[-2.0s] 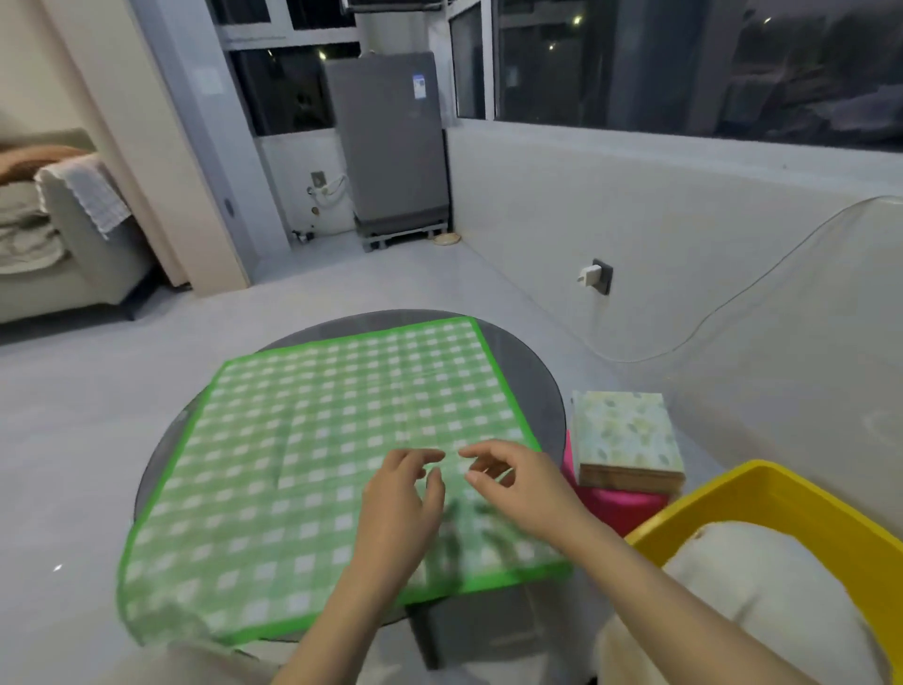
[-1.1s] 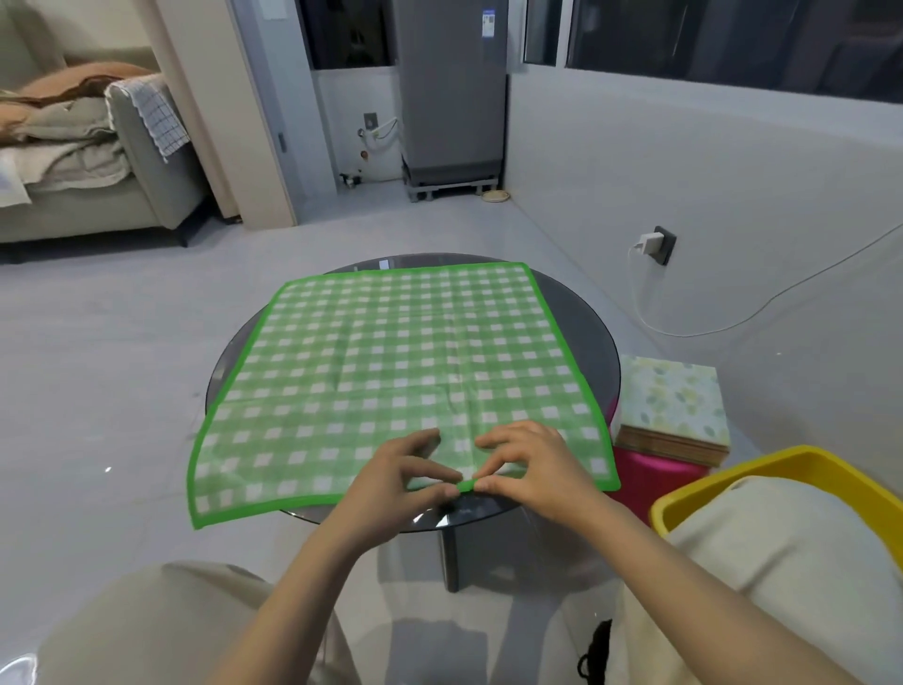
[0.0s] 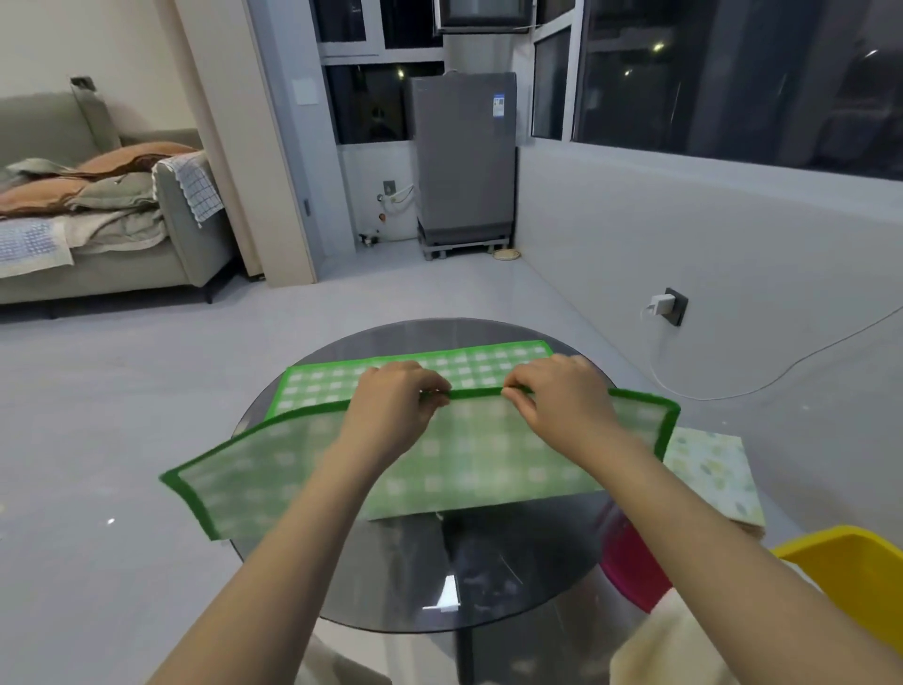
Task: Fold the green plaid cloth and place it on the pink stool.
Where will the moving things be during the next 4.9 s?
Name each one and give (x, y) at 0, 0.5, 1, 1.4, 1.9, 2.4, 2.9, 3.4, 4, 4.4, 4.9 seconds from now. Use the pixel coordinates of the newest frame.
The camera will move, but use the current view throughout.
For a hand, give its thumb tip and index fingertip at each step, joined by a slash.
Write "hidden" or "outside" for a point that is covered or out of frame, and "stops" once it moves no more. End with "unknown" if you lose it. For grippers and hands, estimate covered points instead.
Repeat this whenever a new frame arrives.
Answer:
green plaid cloth: (451, 438) (439, 438) (431, 432) (426, 428) (426, 428) (426, 428) (426, 428) (426, 428) (433, 447) stops
left hand: (444, 392)/(447, 384) (438, 426)/(445, 419) (445, 458)/(439, 417) (443, 459)/(437, 419) (444, 460)/(438, 421) (437, 457)/(433, 422) (328, 469)/(326, 436) (368, 418)/(366, 406) (388, 355)/(385, 349) (386, 336)/(382, 340) (371, 391)/(370, 391)
right hand: (507, 383)/(509, 387) (488, 391)/(489, 397) (479, 400)/(478, 400) (463, 446)/(461, 416) (547, 432)/(553, 402) (467, 443)/(466, 413) (469, 444)/(467, 413) (462, 402)/(458, 384) (462, 343)/(464, 337) (465, 324)/(466, 329) (485, 367)/(487, 370)

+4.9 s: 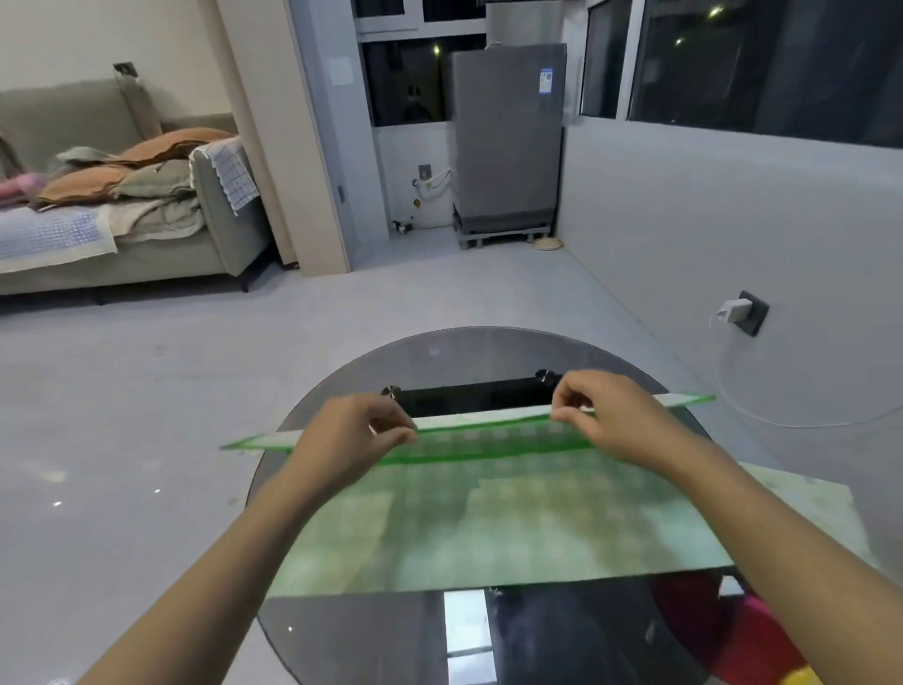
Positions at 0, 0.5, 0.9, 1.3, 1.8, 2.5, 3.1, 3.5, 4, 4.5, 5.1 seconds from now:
green plaid cloth: (487, 501) (481, 509) (478, 514) (485, 519) (485, 519) (485, 519) (485, 519) (485, 519) (500, 510) (497, 507) (514, 521)
left hand: (415, 435)/(413, 436) (425, 573)/(424, 571) (439, 589)/(426, 588) (481, 472)/(479, 437) (480, 473)/(477, 436) (481, 477)/(477, 436) (421, 476)/(419, 440) (331, 490)/(319, 456) (302, 492)/(272, 453) (290, 468)/(274, 445) (429, 395)/(428, 406)
right hand: (552, 411)/(557, 417) (563, 554)/(576, 557) (558, 578)/(572, 570) (550, 548)/(537, 524) (500, 462)/(495, 429) (605, 446)/(619, 412) (484, 476)/(491, 435) (485, 476)/(492, 436) (385, 547)/(389, 485) (385, 572)/(391, 484) (514, 462)/(509, 445)

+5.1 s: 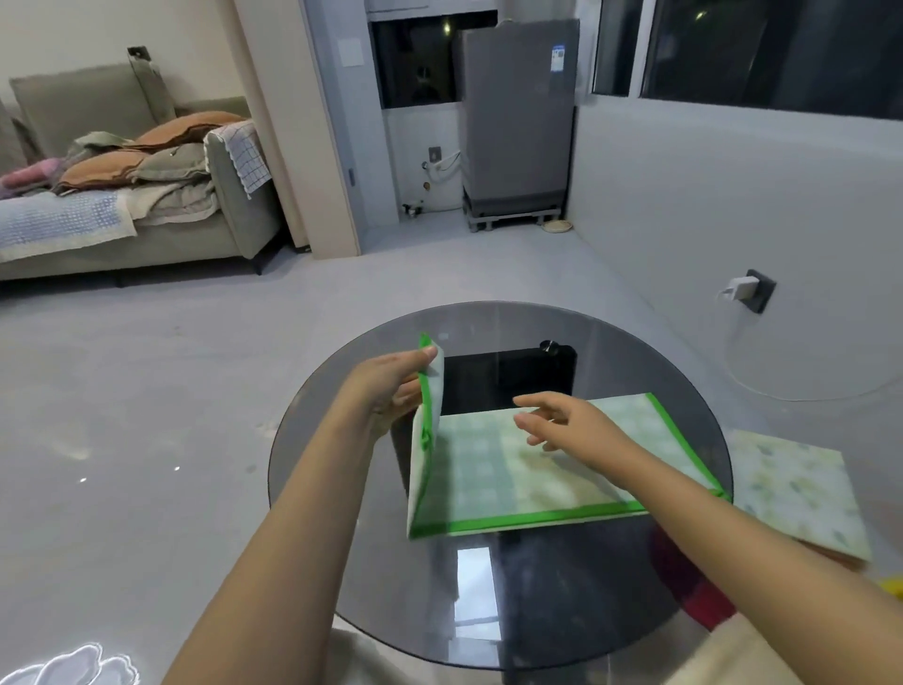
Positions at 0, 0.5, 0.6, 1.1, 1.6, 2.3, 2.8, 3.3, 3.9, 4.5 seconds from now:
green plaid cloth: (515, 469) (543, 480) (542, 480) (542, 459) (548, 456) (555, 454) (557, 450) (554, 454) (554, 438) (563, 469)
left hand: (437, 355)/(436, 366) (525, 410)/(510, 411) (531, 415)/(511, 417) (483, 431)/(488, 415) (508, 485)/(500, 476) (544, 483)/(524, 436) (520, 435)/(512, 446) (495, 407)/(482, 409) (491, 390)/(488, 402) (471, 392)/(491, 417)
right hand: (515, 414)/(511, 401) (543, 425)/(538, 435) (535, 438)/(536, 435) (545, 472)/(534, 419) (590, 429)/(550, 416) (585, 470)/(593, 430) (584, 453)/(580, 431) (605, 414)/(609, 424) (602, 399)/(607, 397) (627, 381)/(605, 410)

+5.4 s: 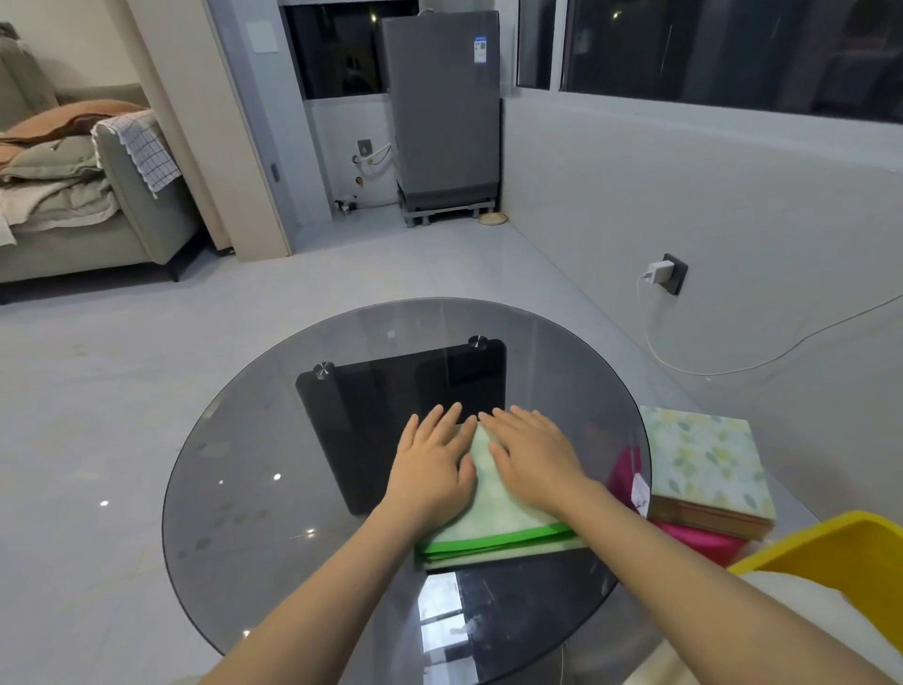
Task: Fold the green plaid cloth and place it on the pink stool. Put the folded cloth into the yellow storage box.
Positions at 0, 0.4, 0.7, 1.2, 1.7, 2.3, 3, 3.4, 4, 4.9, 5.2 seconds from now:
green plaid cloth: (491, 497) (491, 497) (491, 497) (515, 499) (673, 378) (756, 372) (703, 450) (702, 455) (689, 459) (714, 453) (780, 442)
stack of folded cloths with leaf-print top: (705, 470) (705, 470) (705, 470) (705, 470) (705, 470) (705, 470) (705, 470) (705, 470) (699, 519) (720, 514) (777, 508)
left hand: (470, 446)/(474, 407) (463, 446)/(447, 408) (444, 442)/(391, 419) (448, 438)/(434, 434) (597, 307)/(593, 311) (689, 370)/(695, 360) (657, 467)/(646, 452) (655, 474)/(648, 458) (662, 445)/(637, 470) (669, 441)/(650, 405) (737, 428)/(725, 390)
right hand: (493, 433)/(484, 401) (499, 439)/(516, 399) (511, 432)/(550, 401) (560, 426)/(573, 421) (746, 326)/(744, 329) (815, 383)/(819, 386) (750, 493)/(759, 468) (750, 499)/(759, 473) (734, 460)/(738, 471) (755, 461)/(780, 433) (825, 454)/(855, 424)

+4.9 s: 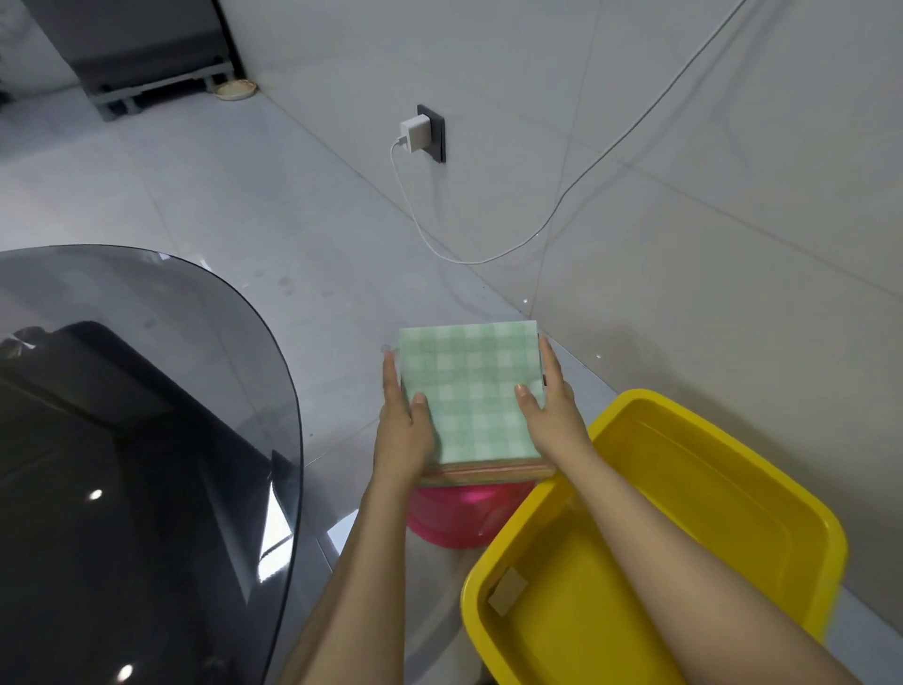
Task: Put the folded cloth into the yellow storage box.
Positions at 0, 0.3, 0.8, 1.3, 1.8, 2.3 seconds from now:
green plaid cloth: (471, 391) (525, 371) (697, 505) (641, 558) (618, 569) (613, 576)
stack of folded cloths with leaf-print top: (484, 472) (543, 478) (695, 626) (626, 630) (602, 630) (599, 639)
left hand: (417, 393)/(387, 349) (475, 366)/(457, 312) (670, 530)/(648, 411) (608, 594)/(612, 478) (581, 606)/(593, 497) (577, 602)/(590, 505)
right hand: (519, 381)/(543, 335) (578, 367)/(606, 316) (718, 531)/(810, 500) (647, 580)/(723, 567) (614, 591)/(684, 570) (610, 593)/(681, 572)

